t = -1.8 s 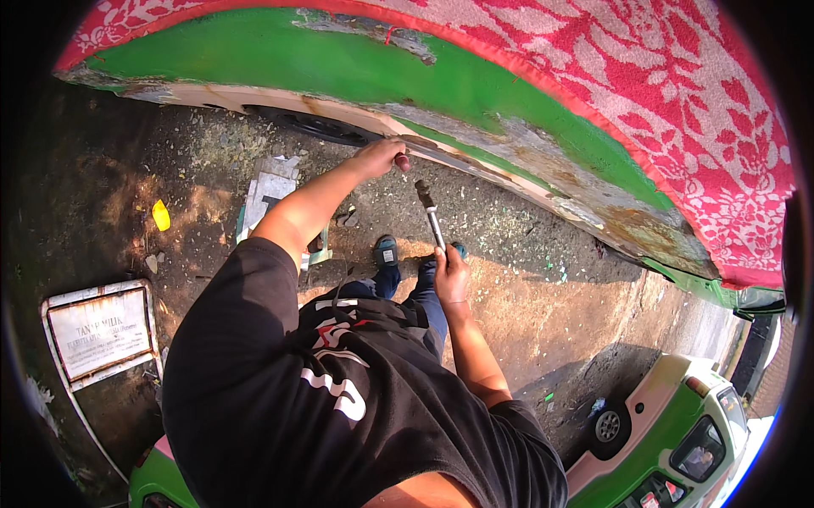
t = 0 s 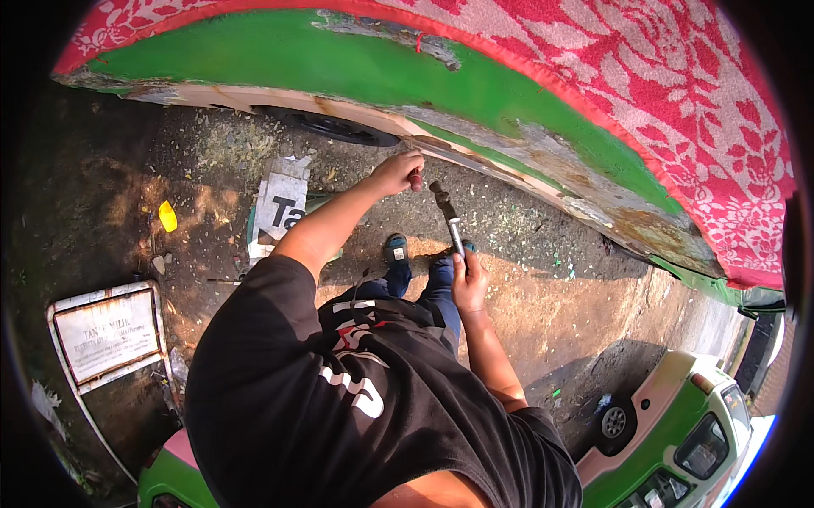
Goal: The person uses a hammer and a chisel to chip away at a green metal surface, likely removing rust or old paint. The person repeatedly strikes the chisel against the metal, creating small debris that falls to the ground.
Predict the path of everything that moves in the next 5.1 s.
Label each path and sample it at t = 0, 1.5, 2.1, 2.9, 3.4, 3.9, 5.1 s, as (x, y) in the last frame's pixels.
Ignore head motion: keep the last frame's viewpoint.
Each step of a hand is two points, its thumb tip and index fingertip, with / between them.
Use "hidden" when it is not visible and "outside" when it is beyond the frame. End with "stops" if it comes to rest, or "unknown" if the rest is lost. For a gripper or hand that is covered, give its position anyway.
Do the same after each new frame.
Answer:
metal-handled hammer: (453, 226) (462, 235) (476, 243) (463, 232) (482, 238) (480, 236) (497, 253)
red-handled chisel: (415, 177) (419, 175) (452, 180) (454, 178) (450, 178) (450, 179) (461, 195)
left hand: (413, 177)/(416, 169) (417, 177)/(423, 169) (450, 185)/(454, 179) (453, 187)/(455, 176) (449, 182)/(451, 175) (450, 182)/(450, 176) (457, 197)/(463, 193)
right hand: (456, 253)/(459, 249) (467, 262)/(471, 260) (478, 271)/(484, 269) (470, 260)/(475, 256) (480, 263)/(484, 259) (483, 263)/(484, 259) (498, 284)/(500, 283)

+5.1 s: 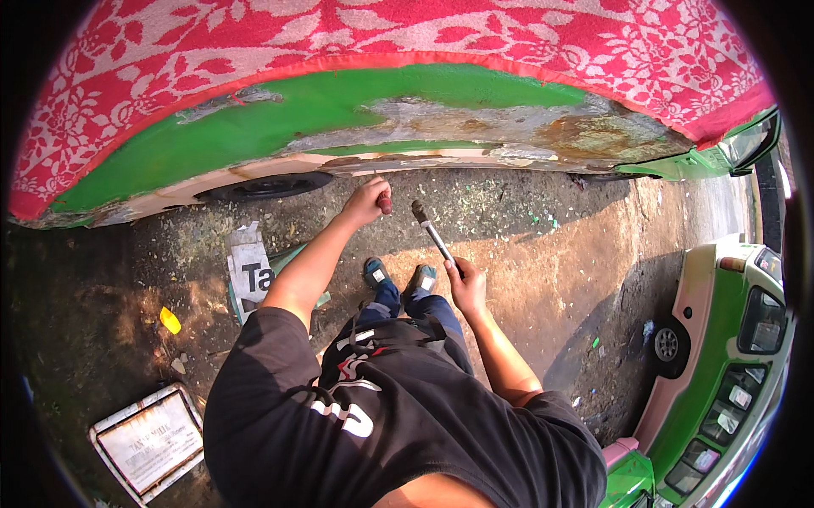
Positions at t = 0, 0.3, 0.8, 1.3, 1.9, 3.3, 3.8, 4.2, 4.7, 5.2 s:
metal-handled hammer: (434, 235) (473, 244) (520, 250) (517, 255) (500, 231) (471, 228) (383, 261) (289, 351) (231, 395) (181, 370)
red-handled chisel: (383, 199) (386, 220) (370, 236) (381, 223) (352, 216) (341, 290) (291, 371) (263, 431) (253, 462) (196, 427)
left hand: (382, 203)/(384, 197) (384, 222)/(388, 216) (377, 236)/(376, 231) (391, 221)/(389, 218) (368, 210)/(363, 208) (354, 276)/(352, 275) (298, 356)/(294, 357) (263, 422)/(260, 423) (249, 452)/(245, 453) (196, 419)/(193, 419)
right hand: (447, 263)/(451, 262) (480, 269)/(484, 267) (518, 276)/(517, 273) (516, 281)/(516, 279) (503, 272)/(503, 261) (493, 252)/(489, 247) (410, 283)/(411, 276) (316, 368)/(321, 365) (255, 405)/(259, 403) (197, 383)/(206, 387)

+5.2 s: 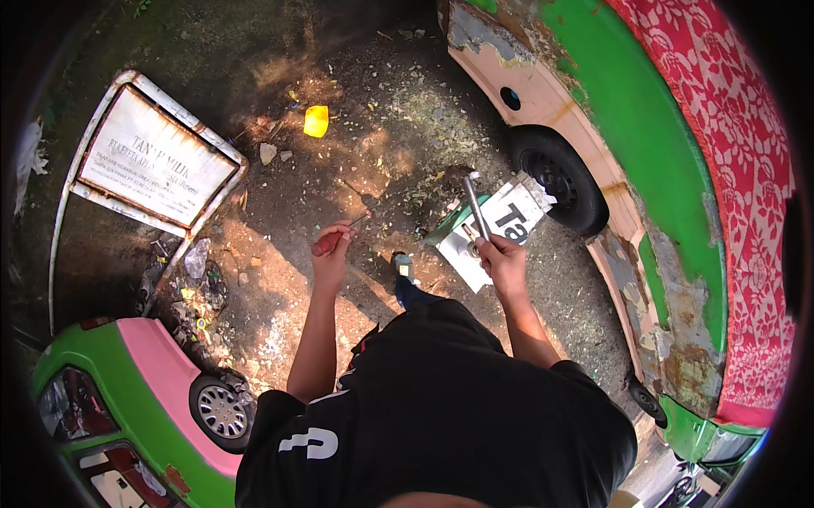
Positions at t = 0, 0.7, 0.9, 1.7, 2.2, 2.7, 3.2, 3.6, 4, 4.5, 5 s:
metal-handled hammer: (476, 207) (455, 91) (470, 75) (530, 94) (540, 104) (525, 79) (503, 48) (519, 74) (520, 74) (500, 37) (507, 34)
red-handled chisel: (331, 240) (329, 108) (355, 65) (452, 51) (478, 54) (489, 53) (497, 55) (484, 65) (482, 55) (491, 45) (499, 43)
left hand: (346, 236)/(345, 231) (344, 104)/(345, 99) (370, 67)/(372, 63) (460, 55)/(464, 52) (483, 56)/(488, 52) (491, 54)/(494, 55) (502, 55)/(502, 60) (484, 67)/(488, 64) (484, 59)/(489, 54) (497, 47)/(496, 50) (503, 46)/(505, 47)
right hand: (479, 238)/(478, 250) (454, 117)/(451, 130) (459, 100)/(452, 112) (516, 111)/(509, 119) (526, 117)/(519, 122) (516, 92)/(511, 99) (503, 66)/(511, 62) (511, 84)/(519, 90) (511, 85)/(519, 90) (502, 56)/(511, 47) (502, 50)/(512, 42)

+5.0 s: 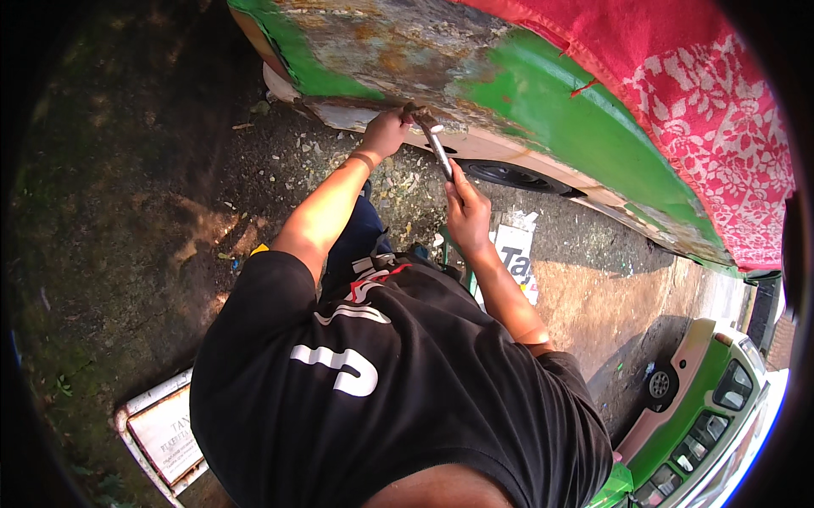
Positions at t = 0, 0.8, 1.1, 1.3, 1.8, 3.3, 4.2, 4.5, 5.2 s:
metal-handled hammer: (438, 149) (429, 142) (424, 155) (443, 164) (476, 174) (440, 123) (431, 122) (444, 131) (473, 159)
red-handled chisel: (406, 117) (399, 115) (400, 127) (398, 134) (400, 173) (396, 111) (404, 115) (396, 125) (389, 155)
left hand: (413, 121)/(415, 116) (410, 121)/(409, 116) (408, 126)/(408, 122) (412, 137)/(408, 129) (414, 171)/(405, 166) (402, 115)/(401, 113) (408, 121)/(408, 119) (410, 129)/(406, 126) (396, 155)/(398, 144)
right hand: (449, 186)/(452, 163) (444, 181)/(448, 158) (442, 186)/(443, 166) (454, 201)/(459, 183) (481, 210)/(486, 195) (443, 164)/(446, 139) (441, 164)/(441, 138) (459, 170)/(462, 145) (479, 199)/(485, 173)

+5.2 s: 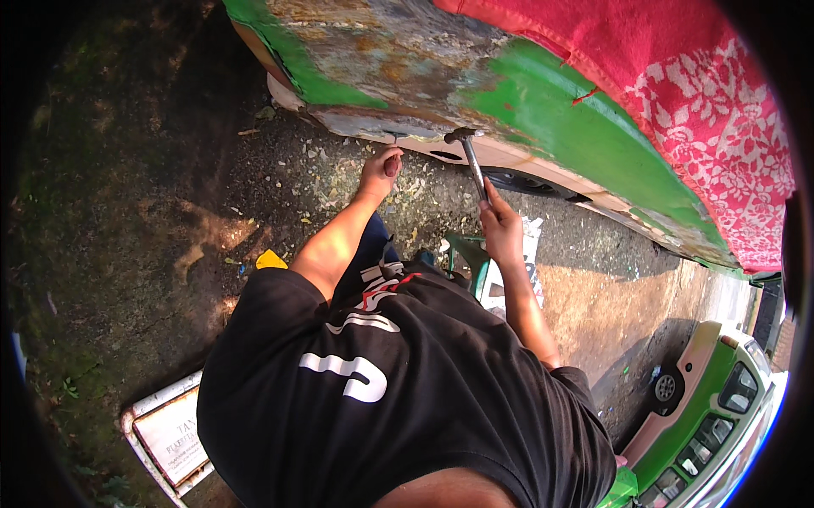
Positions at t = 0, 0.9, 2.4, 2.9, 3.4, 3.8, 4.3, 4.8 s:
metal-handled hammer: (474, 166) (483, 180) (469, 161) (490, 156) (485, 170) (509, 184) (504, 184) (501, 182)
red-handled chisel: (392, 163) (375, 148) (424, 132) (429, 128) (435, 132) (439, 163) (413, 150) (371, 126)
left hand: (398, 162)/(400, 152) (386, 151)/(387, 145) (429, 133)/(425, 130) (434, 128)/(430, 126) (431, 134)/(435, 130) (432, 163)/(439, 162) (417, 149)/(421, 147) (389, 129)/(382, 132)
right hand: (481, 206)/(487, 180) (489, 220)/(493, 197) (469, 203)/(475, 178) (482, 194)/(491, 169) (485, 208)/(493, 186) (505, 221)/(515, 200) stops

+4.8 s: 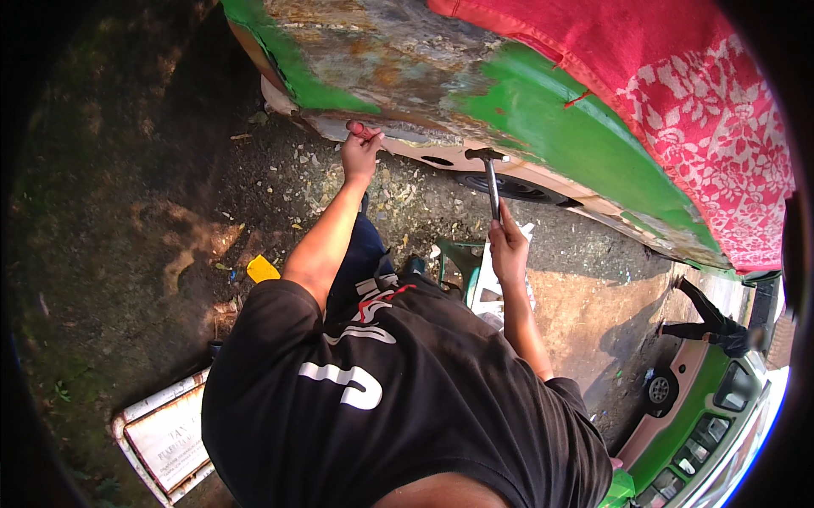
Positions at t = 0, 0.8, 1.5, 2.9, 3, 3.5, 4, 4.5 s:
metal-handled hammer: (492, 187) (487, 185) (487, 184) (383, 126) (379, 126) (383, 112) (452, 151) (454, 156)
red-handled chisel: (362, 131) (345, 132) (353, 132) (371, 126) (371, 128) (365, 140) (368, 137) (367, 133)
left hand: (381, 135)/(373, 137) (364, 130)/(359, 129) (371, 130)/(367, 130) (387, 127)/(383, 128) (385, 129)/(382, 129) (379, 141)/(375, 141) (385, 136)/(381, 136) (384, 133)/(380, 134)
right hand: (493, 225)/(500, 203) (488, 223)/(495, 200) (489, 220)/(495, 198) (418, 168)/(406, 140) (414, 166)/(402, 139) (418, 158)/(408, 128) (467, 194)/(470, 171) (471, 195)/(473, 173)

